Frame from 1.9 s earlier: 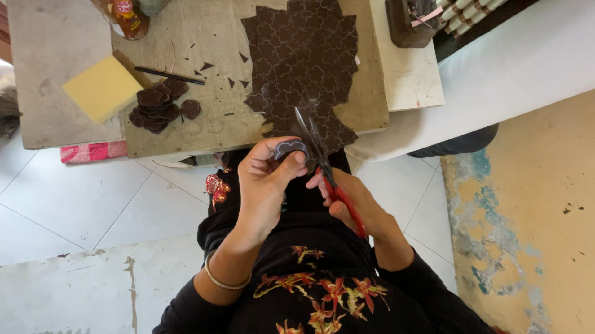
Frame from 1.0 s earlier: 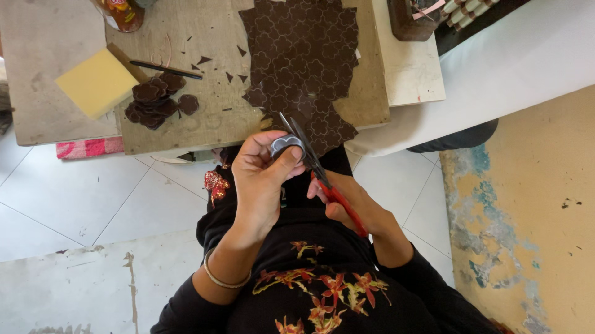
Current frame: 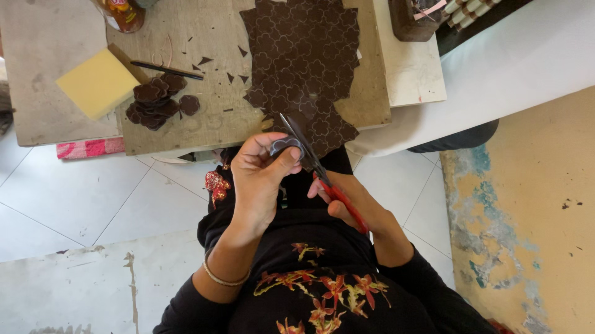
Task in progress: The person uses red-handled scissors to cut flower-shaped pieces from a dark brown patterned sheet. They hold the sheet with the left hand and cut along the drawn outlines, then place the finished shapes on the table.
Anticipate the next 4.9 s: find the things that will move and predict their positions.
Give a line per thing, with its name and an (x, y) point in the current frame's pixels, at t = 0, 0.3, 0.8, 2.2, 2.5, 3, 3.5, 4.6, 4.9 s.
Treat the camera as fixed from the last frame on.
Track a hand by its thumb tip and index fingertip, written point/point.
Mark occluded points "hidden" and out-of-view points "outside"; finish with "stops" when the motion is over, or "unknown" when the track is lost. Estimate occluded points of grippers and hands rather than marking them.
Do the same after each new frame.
small brown flower piece: (285, 147) (287, 149) (283, 146) (278, 145) (273, 145) (283, 148) stops
left hand: (294, 150)/(287, 139) (295, 151)/(291, 141) (292, 150)/(284, 133) (286, 148)/(278, 132) (287, 149)/(281, 127) (292, 157)/(286, 142) (289, 153)/(285, 154) stops
right hand: (337, 210)/(316, 195) (334, 207)/(322, 198) (343, 210)/(319, 194) (346, 198)/(327, 201) (340, 206)/(317, 190) (339, 209)/(316, 194) (341, 213)/(313, 200) (343, 206)/(321, 208) (345, 205)/(327, 210)

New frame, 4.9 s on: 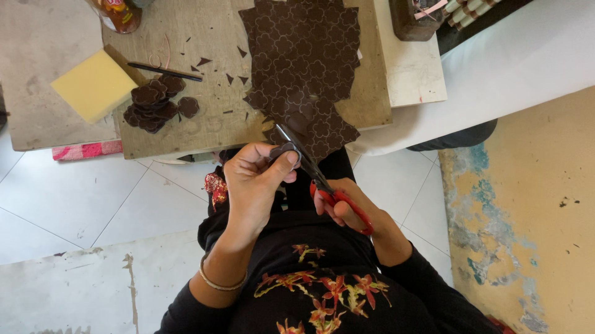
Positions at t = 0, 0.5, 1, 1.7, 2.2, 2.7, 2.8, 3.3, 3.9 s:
red-handled scissors: (322, 181) (343, 160) (343, 160) (321, 175) (318, 176) (318, 177) (318, 177) (315, 178) (333, 157)
small brown flower piece: (284, 152) (299, 161) (316, 168) (288, 153) (286, 152) (285, 153) (285, 152) (283, 154) (260, 142)
left hand: (292, 155)/(288, 156) (297, 171)/(300, 144) (308, 168)/(313, 159) (295, 156)/(293, 144) (294, 157)/(288, 145) (293, 157)/(288, 146) (293, 157)/(288, 146) (291, 159)/(288, 149) (241, 136)/(259, 131)
right hand: (347, 207)/(328, 211) (328, 186)/(322, 173) (317, 181)/(316, 176) (329, 208)/(309, 190) (329, 210)/(307, 195) (337, 204)/(323, 207) (339, 205)/(320, 206) (350, 209)/(319, 209) (339, 161)/(318, 172)

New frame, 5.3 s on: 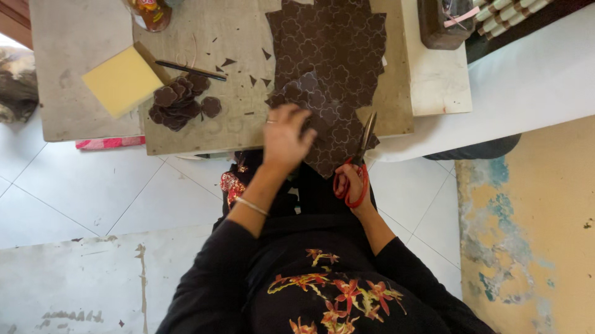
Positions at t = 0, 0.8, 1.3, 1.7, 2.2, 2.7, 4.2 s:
red-handled scissors: (358, 161) (349, 163) (339, 177) (331, 188) stops
small brown flower piece: (316, 123) (305, 134) (305, 173) (301, 178) (299, 173) (297, 175) (298, 168)
left hand: (311, 128)/(307, 107) (288, 129)/(298, 117) (306, 163)/(304, 150) (308, 165)/(299, 154) (306, 162)/(299, 153) (307, 164)/(299, 154) (306, 166)/(305, 165)
right hand: (345, 161)/(337, 169) (335, 167)/(329, 171) (334, 211)/(318, 187) (338, 231)/(312, 201) (341, 233)/(312, 203) (347, 231)/(321, 210) (350, 231)/(322, 206)

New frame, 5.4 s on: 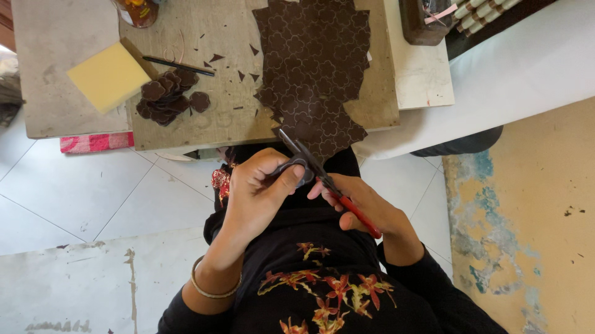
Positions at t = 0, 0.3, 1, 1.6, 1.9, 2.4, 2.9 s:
small brown flower piece: (295, 169) (297, 172) (290, 165) (282, 152) (278, 153) (277, 155) (280, 158)
left hand: (299, 168)/(296, 176) (301, 171)/(297, 178) (293, 161)/(293, 157) (294, 160)/(285, 143) (294, 156)/(282, 133) (294, 164)/(279, 127) (297, 166)/(283, 124)
right hand: (351, 225)/(315, 195) (354, 229)/(321, 204) (344, 224)/(326, 204) (335, 221)/(321, 200) (338, 221)/(321, 202) (345, 224)/(330, 206) (344, 224)/(326, 206)

